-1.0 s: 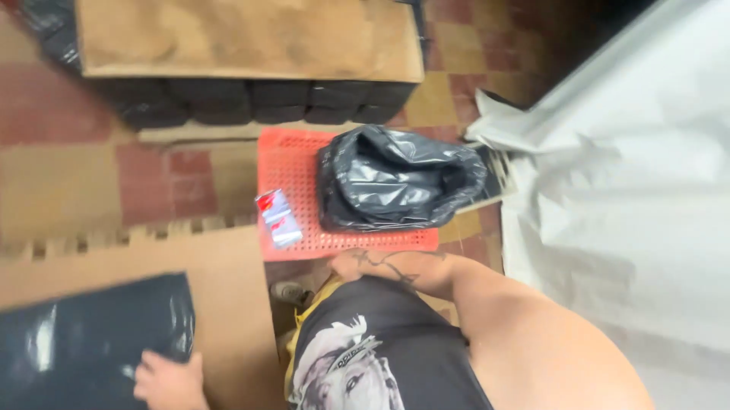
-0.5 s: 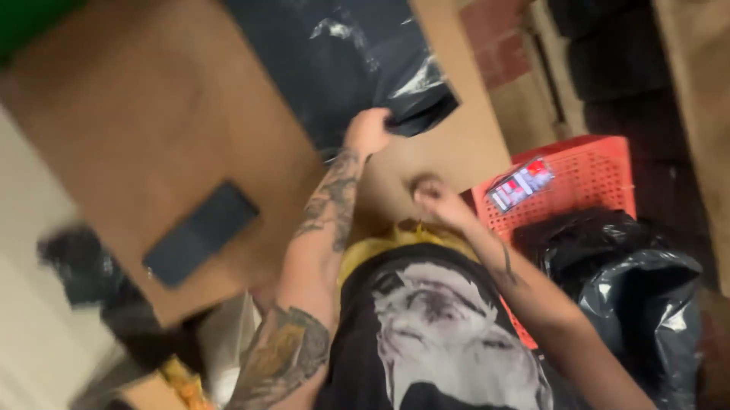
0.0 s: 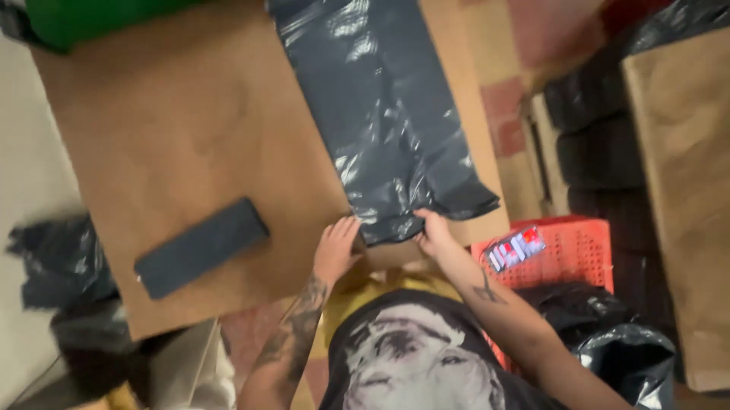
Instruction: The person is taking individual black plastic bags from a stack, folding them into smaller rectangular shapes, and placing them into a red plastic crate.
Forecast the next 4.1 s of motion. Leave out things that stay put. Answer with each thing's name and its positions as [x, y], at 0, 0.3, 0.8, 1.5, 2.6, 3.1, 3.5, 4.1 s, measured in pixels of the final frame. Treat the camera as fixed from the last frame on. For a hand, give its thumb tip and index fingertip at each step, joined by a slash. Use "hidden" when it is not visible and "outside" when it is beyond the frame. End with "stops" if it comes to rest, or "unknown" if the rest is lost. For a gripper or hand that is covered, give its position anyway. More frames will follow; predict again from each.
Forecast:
black plastic bag: [382, 120] [362, 70] [365, 170] [371, 203] [360, 166] [375, 191] stops
left hand: [361, 256]/[361, 218] [368, 193]/[373, 164] [340, 240]/[352, 241] [310, 206]/[306, 208] [308, 159]/[300, 147] [318, 211]/[325, 204] [315, 203]/[324, 201] [363, 179]/[350, 157]
right hand: [410, 203]/[414, 207] [424, 187]/[427, 191] [475, 215]/[492, 188] [435, 177]/[441, 171] [413, 129]/[413, 110] [431, 180]/[426, 185] [433, 179]/[426, 180] [379, 178]/[377, 153]

